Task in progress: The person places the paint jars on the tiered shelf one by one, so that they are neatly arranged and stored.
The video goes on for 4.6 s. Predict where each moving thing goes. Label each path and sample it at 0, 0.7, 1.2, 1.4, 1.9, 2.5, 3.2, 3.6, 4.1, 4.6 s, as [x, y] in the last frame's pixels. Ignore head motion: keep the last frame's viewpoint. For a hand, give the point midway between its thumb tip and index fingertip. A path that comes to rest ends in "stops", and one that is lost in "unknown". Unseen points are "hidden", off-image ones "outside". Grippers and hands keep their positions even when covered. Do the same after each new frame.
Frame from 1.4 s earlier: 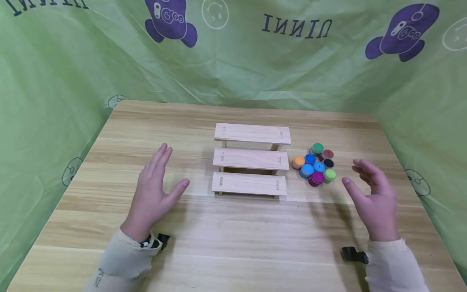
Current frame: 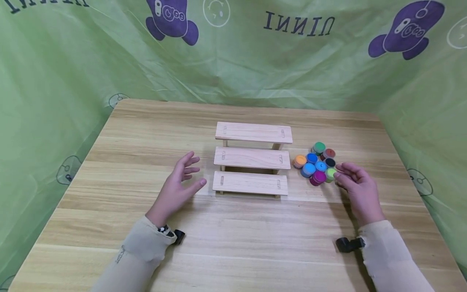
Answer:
lime green paint jar: [331, 174] [331, 174] [331, 174] [332, 174] [332, 175] [334, 173] [336, 169] [331, 165] [320, 157] [304, 146]
left hand: [199, 166] [213, 176] [217, 180] stops
right hand: [340, 168] [335, 171] [333, 171] [332, 172] [332, 172] [335, 172] [339, 167] [333, 163] [321, 154] [304, 142]

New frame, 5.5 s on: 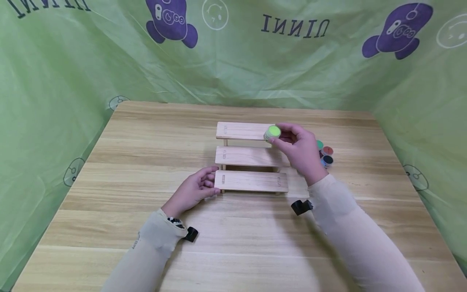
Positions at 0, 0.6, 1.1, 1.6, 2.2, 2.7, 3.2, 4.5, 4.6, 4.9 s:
lime green paint jar: [272, 133] [263, 130] [250, 129] [240, 127] [233, 125] [230, 125] stops
right hand: [273, 132] [262, 128] [250, 128] [240, 125] [233, 123] [229, 123] [229, 123] [258, 127] [262, 128] [274, 132]

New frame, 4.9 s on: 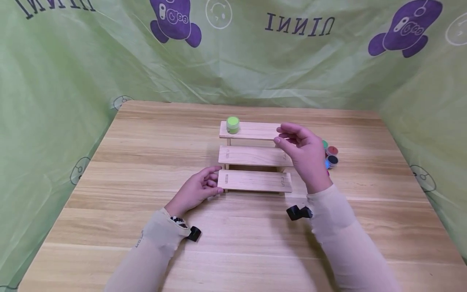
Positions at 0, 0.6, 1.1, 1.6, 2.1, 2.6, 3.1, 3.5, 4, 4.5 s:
right hand: [278, 132] [308, 133] [325, 133] [337, 133] [340, 142] [338, 153] [335, 157] stops

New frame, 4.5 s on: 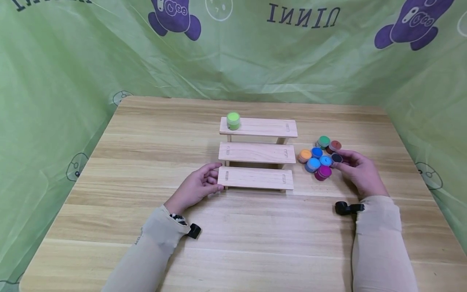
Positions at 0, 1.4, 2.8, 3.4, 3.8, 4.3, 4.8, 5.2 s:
black paint jar: [336, 160] [332, 144] [298, 127] [284, 125] [275, 124] [266, 122] [262, 121] [261, 122]
right hand: [336, 157] [335, 140] [299, 122] [282, 122] [273, 120] [264, 119] [260, 118] [259, 118]

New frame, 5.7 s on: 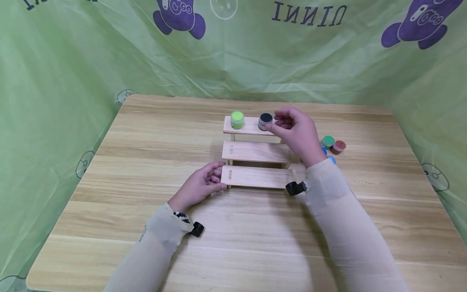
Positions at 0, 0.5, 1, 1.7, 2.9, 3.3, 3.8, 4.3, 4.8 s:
right hand: [270, 118] [282, 122] [295, 126] [311, 133] [341, 134] [342, 137] stops

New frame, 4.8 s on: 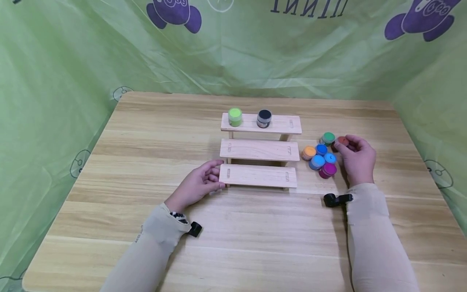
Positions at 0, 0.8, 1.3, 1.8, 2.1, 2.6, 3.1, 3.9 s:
reddish-brown paint jar: [341, 143] [344, 137] [340, 132] [330, 129] [320, 128] [307, 122] [296, 120] [291, 120]
right hand: [344, 137] [345, 132] [341, 127] [329, 125] [320, 123] [306, 118] [295, 116] [291, 115]

